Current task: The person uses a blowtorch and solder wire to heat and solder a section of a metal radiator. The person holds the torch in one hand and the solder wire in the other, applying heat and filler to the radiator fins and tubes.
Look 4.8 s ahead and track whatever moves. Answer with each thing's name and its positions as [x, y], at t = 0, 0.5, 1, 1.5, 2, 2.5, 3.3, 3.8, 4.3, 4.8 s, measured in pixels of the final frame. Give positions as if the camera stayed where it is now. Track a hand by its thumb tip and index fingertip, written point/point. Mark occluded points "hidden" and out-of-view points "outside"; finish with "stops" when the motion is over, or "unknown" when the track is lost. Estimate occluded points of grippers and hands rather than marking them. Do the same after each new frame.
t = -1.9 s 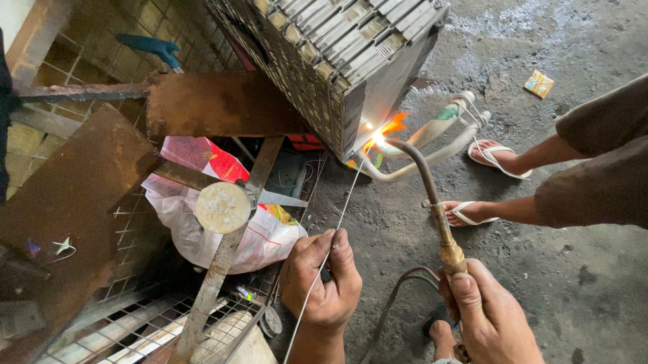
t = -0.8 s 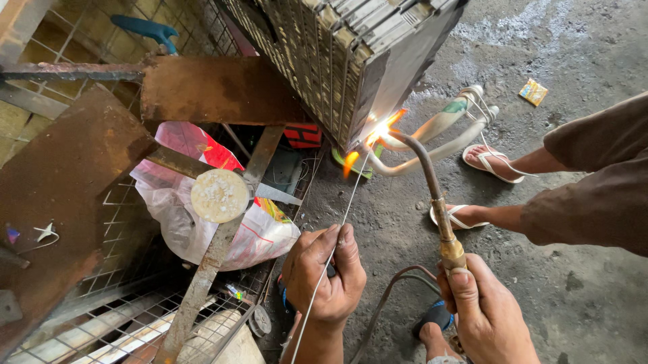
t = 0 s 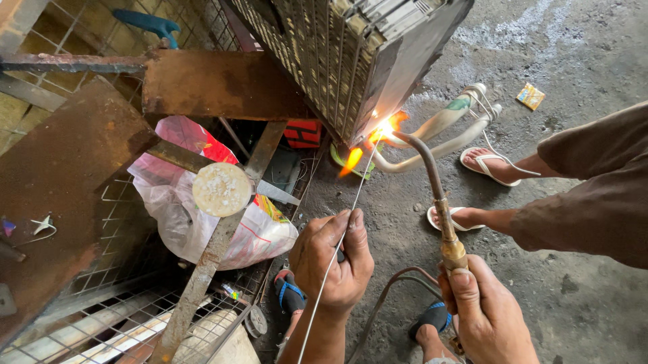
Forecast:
thin silver solder wire: [335, 251] [333, 248] [329, 248] [325, 249] [324, 249] [177, 285] [274, 285] [285, 256] [301, 248] [257, 258]
left hand: [359, 212]/[341, 216] [358, 211]/[342, 214] [354, 205]/[337, 210] [353, 203]/[336, 208] [346, 217]/[329, 219] [210, 293]/[195, 303] [265, 286]/[254, 287] [321, 217]/[307, 217] [336, 204]/[320, 204] [257, 297]/[227, 292]

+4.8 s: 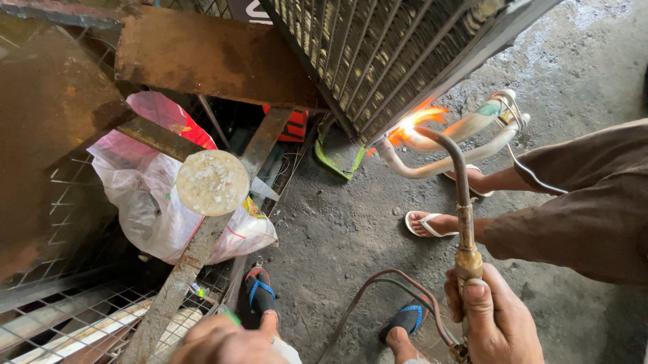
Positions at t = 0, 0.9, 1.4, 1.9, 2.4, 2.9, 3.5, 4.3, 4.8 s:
brass blowtorch with curved neck: [466, 236] [476, 235] stops
thin silver solder wire: [275, 258] [180, 270] [331, 242] [343, 244] [348, 243] [349, 245] [354, 244] [367, 239] [369, 239]
small green lighter: [232, 317] [206, 319] hidden hidden hidden hidden hidden hidden hidden
left hand: [280, 306]/[241, 298] [170, 299]/[156, 305] [342, 244]/[322, 241] [379, 202]/[360, 201] [375, 208]/[356, 207] [375, 212]/[356, 209] [381, 210]/[361, 210] [389, 206]/[368, 203] [390, 207]/[371, 204]
right hand: [474, 280]/[453, 279] [482, 280]/[454, 277] [480, 277]/[456, 275] [485, 280]/[459, 278] [484, 280]/[460, 278] [487, 284]/[464, 279] [486, 283]/[464, 279] [486, 285]/[466, 280] [482, 281]/[459, 278]

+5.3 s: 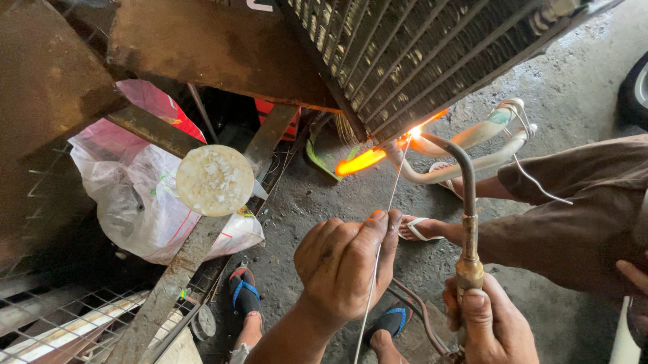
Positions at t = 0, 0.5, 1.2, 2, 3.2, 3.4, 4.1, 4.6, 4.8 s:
thin silver solder wire: [379, 250] [380, 254] [379, 265] [383, 264] [381, 264] [382, 262] [179, 314] [110, 331] [46, 354]
small green lighter: hidden hidden hidden hidden hidden hidden [188, 346] [146, 357] [127, 338]
left hand: [399, 218]/[381, 214] [399, 213]/[382, 210] [401, 213]/[385, 210] [401, 211]/[387, 209] [403, 207]/[387, 204] [403, 205]/[387, 205] [145, 323]/[115, 326] [103, 349]/[76, 332] [91, 322]/[69, 315]

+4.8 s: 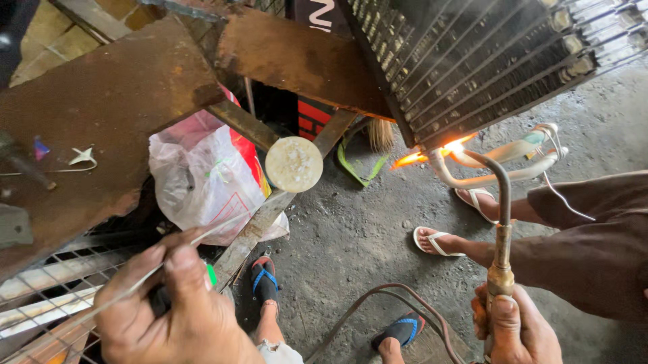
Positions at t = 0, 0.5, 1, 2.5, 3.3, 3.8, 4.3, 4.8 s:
thin silver solder wire: [152, 273] [161, 224] [172, 256] [334, 259] [340, 255] [364, 253] [399, 241] [394, 249]
small green lighter: [210, 275] [218, 276] [227, 278] hidden [316, 283] hidden hidden hidden
left hand: [189, 254]/[167, 247] [200, 195]/[197, 198] [223, 233]/[211, 225] [337, 269]/[331, 251] [362, 257]/[346, 246] [395, 237]/[382, 222] [433, 216]/[424, 203] [425, 221]/[415, 208]

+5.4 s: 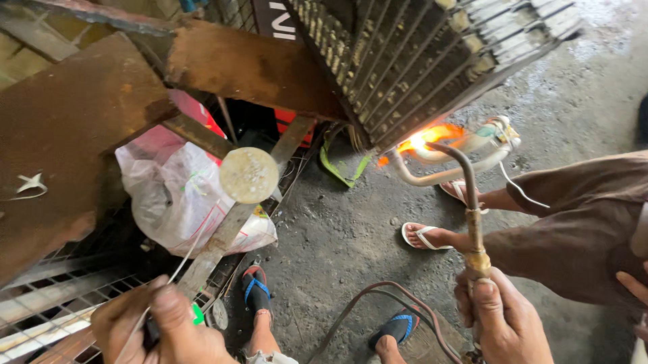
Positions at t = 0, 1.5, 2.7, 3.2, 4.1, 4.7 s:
thin silver solder wire: [170, 281] [323, 254] [340, 248] [345, 246] [228, 279] [180, 277]
small green lighter: [195, 314] hidden hidden hidden [205, 332] [185, 330]
left hand: [162, 282]/[159, 287] [346, 238]/[330, 228] [365, 229]/[348, 221] [375, 223]/[359, 212] [229, 285]/[210, 287] [172, 307]/[160, 298]

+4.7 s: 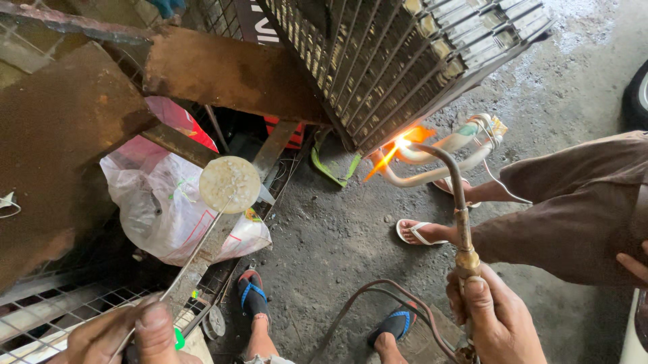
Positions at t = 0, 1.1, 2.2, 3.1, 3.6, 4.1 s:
thin silver solder wire: [170, 285] [315, 258] [327, 253] [199, 275] [196, 277] [192, 277]
small green lighter: [177, 339] hidden hidden [165, 346] [204, 329] [171, 323]
left hand: [162, 317]/[150, 307] [346, 226]/[330, 217] [361, 220]/[346, 211] [176, 321]/[167, 314] [177, 304]/[157, 299] [184, 298]/[179, 302]

